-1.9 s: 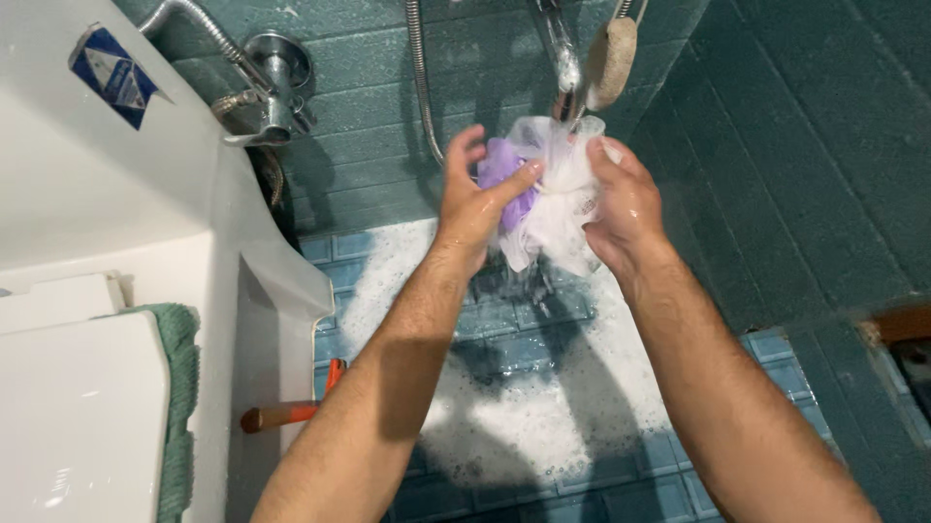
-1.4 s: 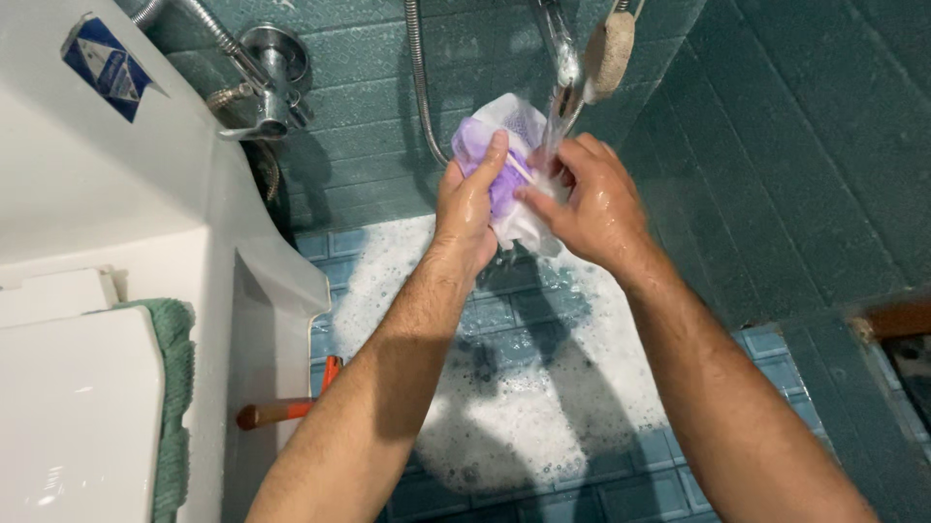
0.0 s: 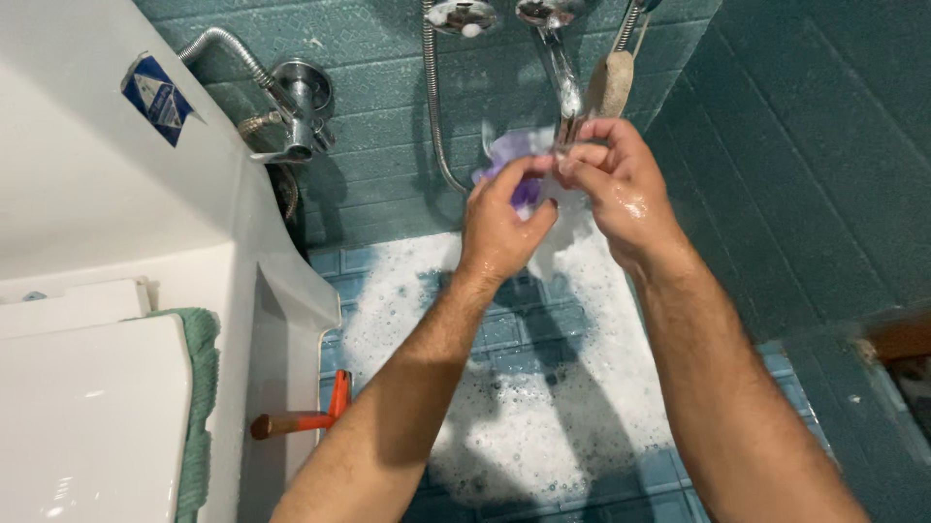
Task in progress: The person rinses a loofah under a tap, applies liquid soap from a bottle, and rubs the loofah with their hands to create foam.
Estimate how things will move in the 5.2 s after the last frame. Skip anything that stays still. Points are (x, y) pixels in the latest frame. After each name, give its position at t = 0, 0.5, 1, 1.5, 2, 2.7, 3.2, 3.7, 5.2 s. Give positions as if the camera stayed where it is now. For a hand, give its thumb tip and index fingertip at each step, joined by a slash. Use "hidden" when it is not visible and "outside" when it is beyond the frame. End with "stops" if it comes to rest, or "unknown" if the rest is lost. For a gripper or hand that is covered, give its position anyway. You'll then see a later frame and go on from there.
white and purple mesh loofah: (527, 182) (546, 235) (539, 212) (558, 213) (548, 231) (543, 219) (545, 221) (538, 238) (547, 205)
left hand: (552, 207)/(538, 162) (544, 251)/(531, 216) (572, 207)/(554, 159) (571, 227)/(531, 160) (554, 224)/(534, 195) (556, 203)/(529, 167) (552, 193)/(549, 186) (555, 219)/(560, 193) (582, 192)/(567, 185)
right hand: (565, 161)/(571, 133) (602, 151)/(616, 122) (568, 178)/(572, 155) (631, 138)/(630, 119) (615, 148)/(641, 125) (569, 229)/(576, 189) (587, 181)/(599, 151) (568, 191)/(560, 184) (524, 236)/(524, 221)

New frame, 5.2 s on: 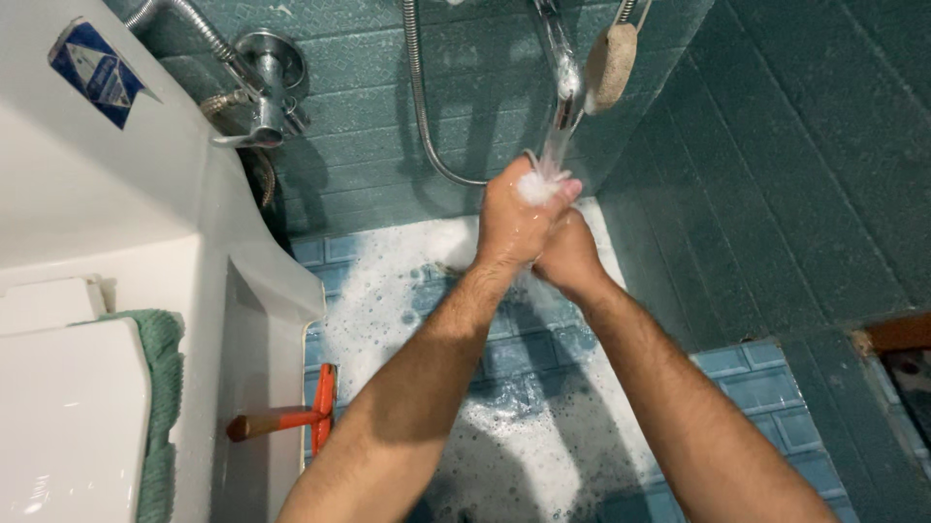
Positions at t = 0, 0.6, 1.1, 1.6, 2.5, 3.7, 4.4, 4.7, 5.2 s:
white and purple mesh loofah: (541, 200) (543, 207) (550, 211) (548, 217) (547, 241) (521, 239) (522, 195) (529, 195) (532, 198)
left hand: (578, 187)/(562, 180) (565, 192)/(556, 193) (583, 184)/(566, 190) (571, 172)/(561, 188) (566, 250)/(539, 182) (548, 235)/(537, 202) (550, 207)/(515, 163) (554, 199)/(535, 169) (548, 247)/(539, 189)
right hand: (517, 232)/(518, 216) (504, 247)/(514, 235) (515, 243)/(517, 225) (499, 257)/(510, 222) (603, 127)/(598, 133) (565, 228)/(568, 200) (520, 197)/(546, 187) (539, 187)/(554, 180) (580, 159)/(582, 171)

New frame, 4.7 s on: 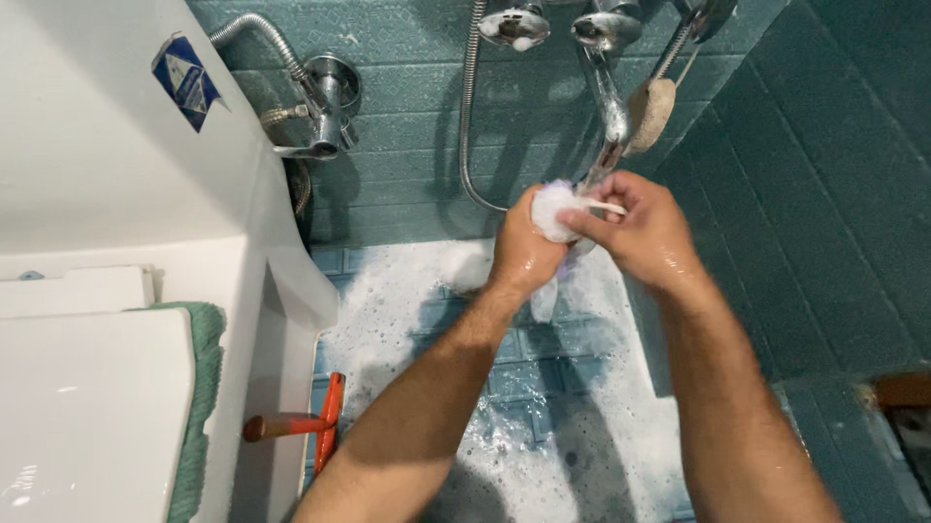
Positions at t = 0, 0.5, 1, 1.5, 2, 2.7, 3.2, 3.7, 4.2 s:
white and purple mesh loofah: (556, 221) (559, 224) (611, 256) (644, 265) (643, 289) (630, 270) (661, 290) (615, 284) (584, 302)
chrome tap handle: (514, 28) (514, 28) (510, 24) outside outside outside (531, 17) (549, 26) (549, 26)
left hand: (578, 227)/(562, 198) (570, 271)/(564, 216) (515, 15)/(513, 82) (581, 192)/(597, 209) (599, 287)/(608, 268) (554, 184)/(550, 193) (551, 1)/(532, 31) (539, 175)/(523, 211) (549, 264)/(583, 270)
right hand: (568, 214)/(583, 209) (610, 191)/(611, 203) (662, 204)/(669, 218) (710, 210)/(706, 224) (674, 236)/(676, 241) (671, 248)/(692, 259) (687, 231)/(703, 253) (635, 248)/(667, 260) (618, 274)/(647, 276)

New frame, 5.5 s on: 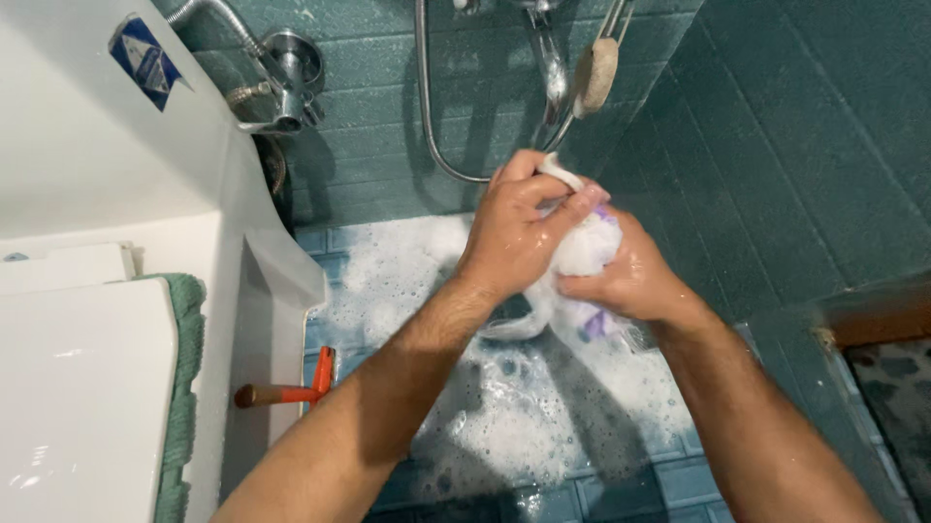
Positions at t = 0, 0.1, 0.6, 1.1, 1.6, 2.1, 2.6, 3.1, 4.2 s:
white and purple mesh loofah: (582, 259) (594, 248) (592, 235) (576, 288) hidden hidden hidden (604, 196) (578, 288)
left hand: (600, 195)/(594, 188) (619, 198)/(615, 195) (629, 189)/(615, 224) (617, 162)/(595, 216) (683, 216)/(644, 242) (701, 215)/(645, 255) (684, 203)/(633, 251) (675, 203)/(639, 240) (621, 191)/(623, 201)
right hand: (554, 280)/(548, 207) (546, 260)/(549, 199) (542, 223)/(543, 196) (516, 290)/(513, 237) (533, 229)/(511, 220) (520, 248)/(515, 249) (516, 275)/(518, 258) (571, 230)/(551, 225) (642, 219)/(651, 131)

